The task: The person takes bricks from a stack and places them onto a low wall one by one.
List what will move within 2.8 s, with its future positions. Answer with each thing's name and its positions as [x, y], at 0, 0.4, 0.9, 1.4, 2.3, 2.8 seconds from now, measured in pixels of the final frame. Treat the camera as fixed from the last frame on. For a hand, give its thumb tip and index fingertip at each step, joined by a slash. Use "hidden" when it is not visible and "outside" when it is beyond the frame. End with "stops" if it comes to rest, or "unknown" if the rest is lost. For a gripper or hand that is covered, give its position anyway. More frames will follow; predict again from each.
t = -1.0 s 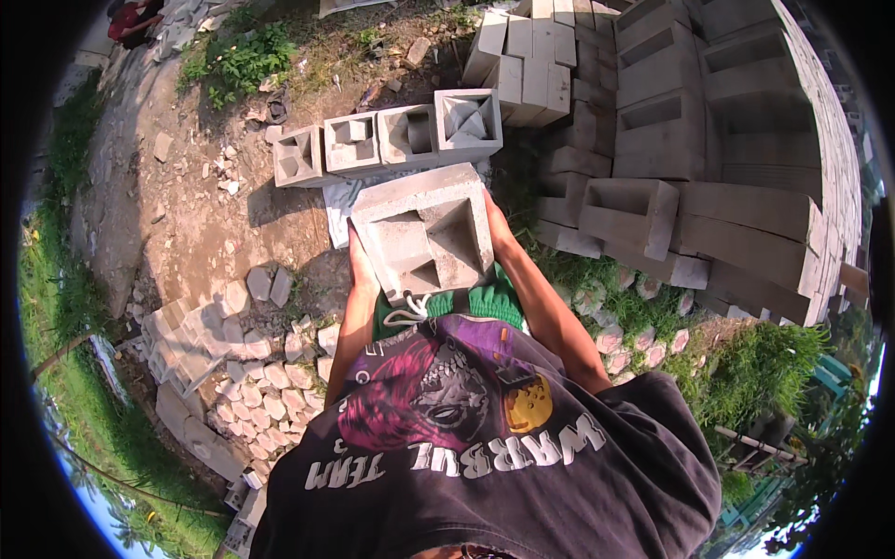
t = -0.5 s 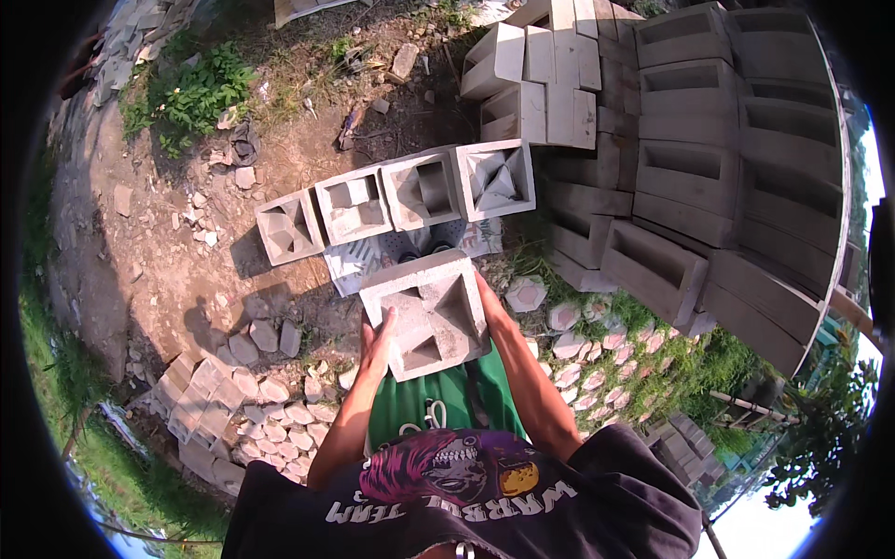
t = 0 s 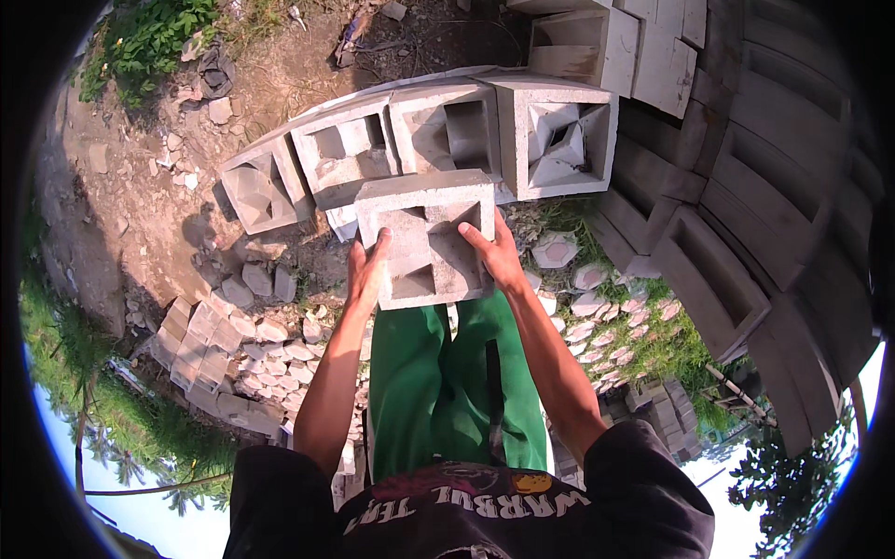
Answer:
square patterned concrete breeze block: [427, 243] [429, 177] [429, 162] [432, 164] [452, 162] [442, 160]
left hand: [388, 230]/[376, 226] [390, 162]/[370, 173] unknown
right hand: [463, 229]/[480, 196] [467, 163]/[485, 135] [467, 150]/[488, 129] [459, 213]/[467, 222] [487, 192]/[479, 192] [480, 191]/[473, 189]

